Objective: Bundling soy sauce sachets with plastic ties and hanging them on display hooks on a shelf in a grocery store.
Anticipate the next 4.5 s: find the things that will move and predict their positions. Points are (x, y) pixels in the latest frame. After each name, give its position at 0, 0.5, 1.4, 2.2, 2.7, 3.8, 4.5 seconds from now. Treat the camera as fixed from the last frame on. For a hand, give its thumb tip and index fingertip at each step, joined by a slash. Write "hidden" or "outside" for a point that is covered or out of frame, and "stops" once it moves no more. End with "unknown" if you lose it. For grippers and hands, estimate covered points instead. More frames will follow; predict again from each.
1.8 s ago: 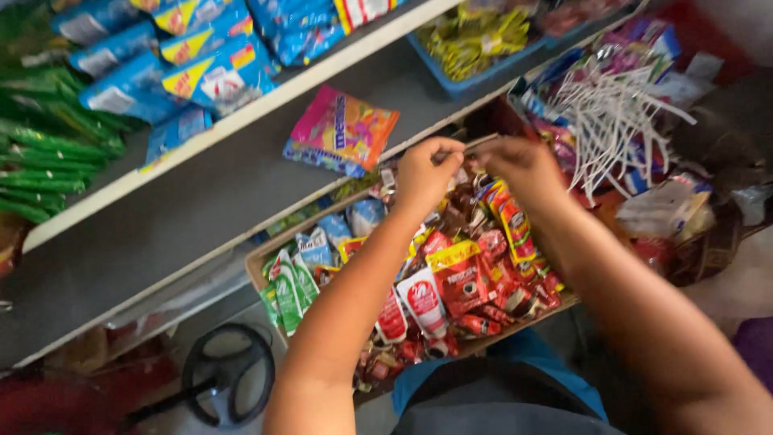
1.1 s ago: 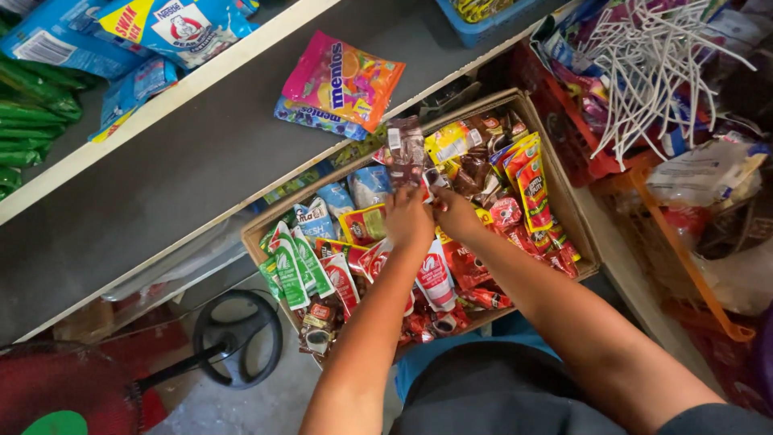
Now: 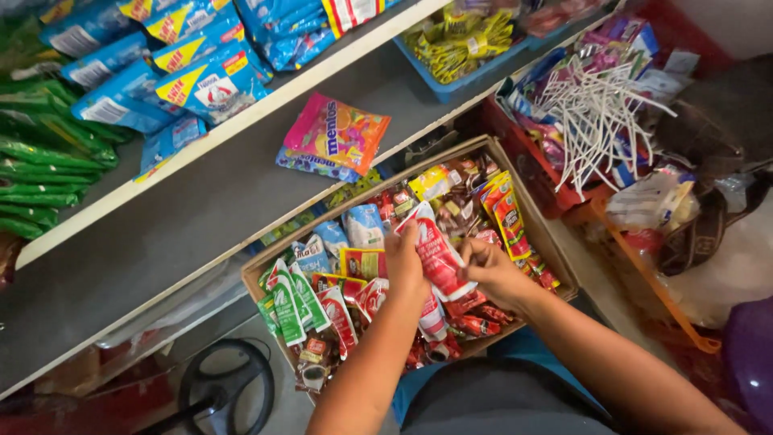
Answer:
red soy sauce sachet: (437, 251) (504, 213) outside outside outside outside hidden
left hand: (408, 223)/(405, 223) (489, 183)/(492, 184) outside outside outside outside outside
right hand: (459, 272)/(467, 266) (512, 202)/(495, 194) outside outside outside outside outside

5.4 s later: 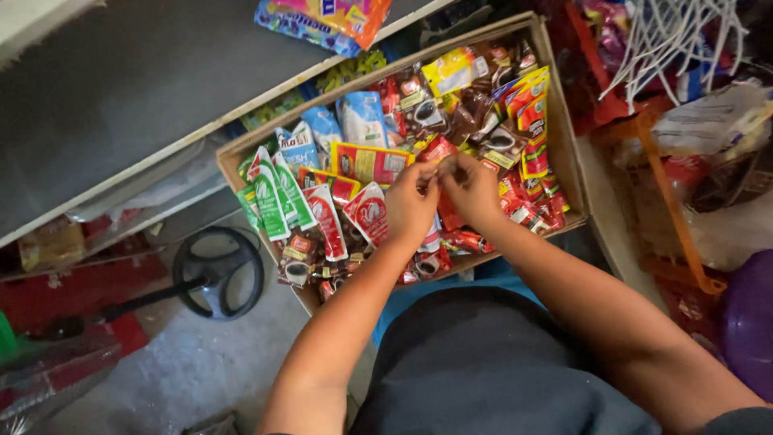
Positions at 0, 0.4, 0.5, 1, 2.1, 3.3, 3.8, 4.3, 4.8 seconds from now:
red soy sauce sachet: (431, 237) (418, 213) (419, 215) (454, 194) (772, 154) hidden hidden hidden hidden
left hand: (435, 177)/(431, 165) (404, 195)/(403, 182) (411, 193)/(408, 188) (453, 168)/(452, 159) (675, 53)/(661, 50) unknown
right hand: (444, 171)/(443, 168) (422, 204)/(419, 193) (421, 209)/(421, 200) (449, 190)/(447, 172) (706, 66)/(684, 60) unknown

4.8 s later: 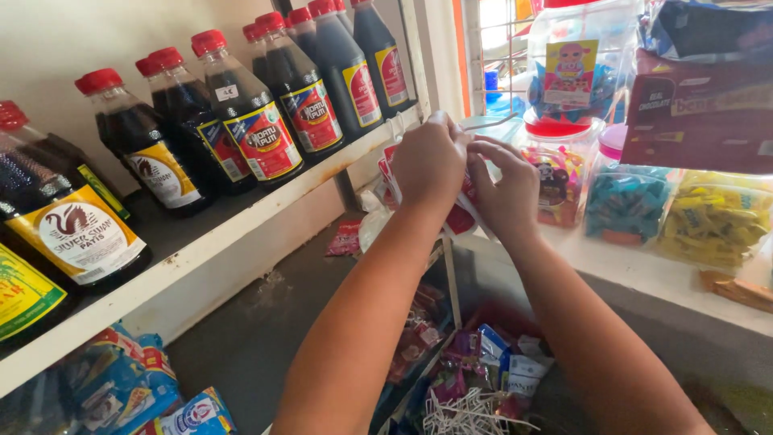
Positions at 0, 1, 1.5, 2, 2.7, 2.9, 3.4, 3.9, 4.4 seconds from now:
red soy sauce sachet: (464, 193) (441, 170) hidden hidden hidden hidden hidden hidden hidden
left hand: (466, 129)/(454, 134) (438, 192)/(436, 171) (395, 332)/(390, 325) outside outside outside outside outside outside
right hand: (476, 156)/(478, 144) (445, 190)/(445, 170) (408, 330)/(403, 315) outside outside outside outside outside outside

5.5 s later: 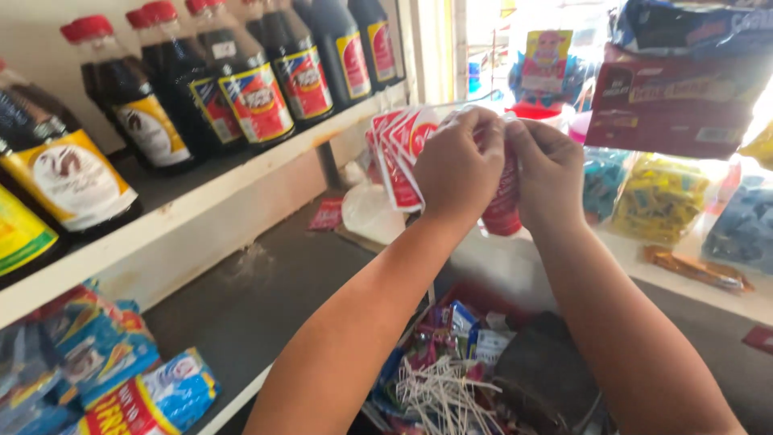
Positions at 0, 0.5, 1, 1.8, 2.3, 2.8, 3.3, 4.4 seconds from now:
red soy sauce sachet: (504, 184) (495, 159) (493, 162) (446, 163) (438, 172) hidden hidden hidden
left hand: (497, 122)/(491, 125) (488, 102)/(482, 104) (485, 103)/(477, 106) (422, 129)/(416, 123) (424, 152)/(420, 145) (351, 344)/(348, 334) outside outside
right hand: (516, 127)/(504, 124) (504, 106)/(499, 101) (504, 101)/(498, 99) (432, 128)/(434, 125) (453, 154)/(457, 142) (364, 325)/(361, 319) outside outside

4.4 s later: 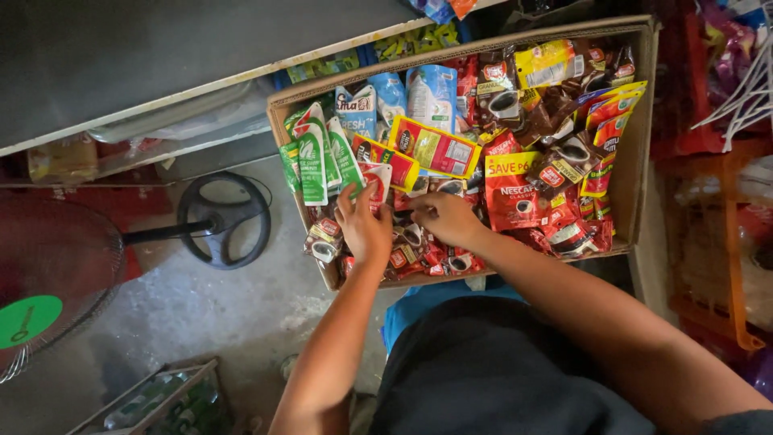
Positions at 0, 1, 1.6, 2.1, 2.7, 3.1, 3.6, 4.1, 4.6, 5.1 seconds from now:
red soy sauce sachet: (376, 185) (483, 175) (708, 112) hidden hidden hidden hidden hidden hidden hidden
left hand: (384, 209)/(372, 186) (481, 164)/(451, 139) (693, 82)/(681, 63) unknown
right hand: (417, 214)/(409, 205) (491, 156)/(477, 166) (735, 81)/(716, 66) unknown

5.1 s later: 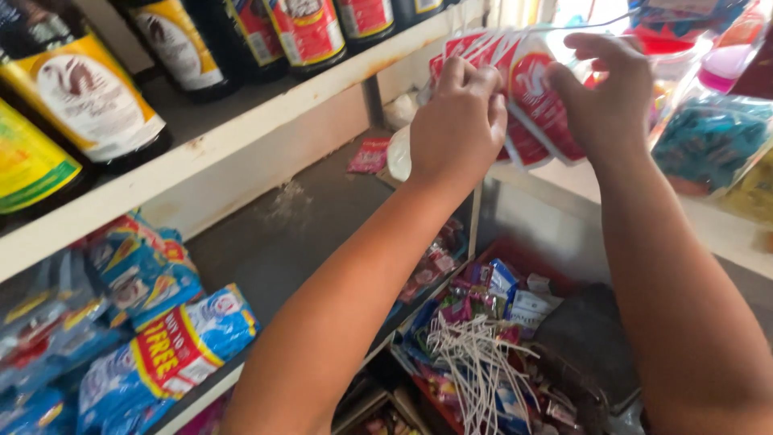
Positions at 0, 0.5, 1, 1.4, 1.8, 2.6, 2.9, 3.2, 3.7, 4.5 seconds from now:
left hand: (500, 98)/(496, 88) (412, 332)/(414, 316) outside outside outside outside outside outside outside outside
right hand: (550, 77)/(561, 51) (431, 301)/(427, 293) outside outside outside outside outside outside outside outside

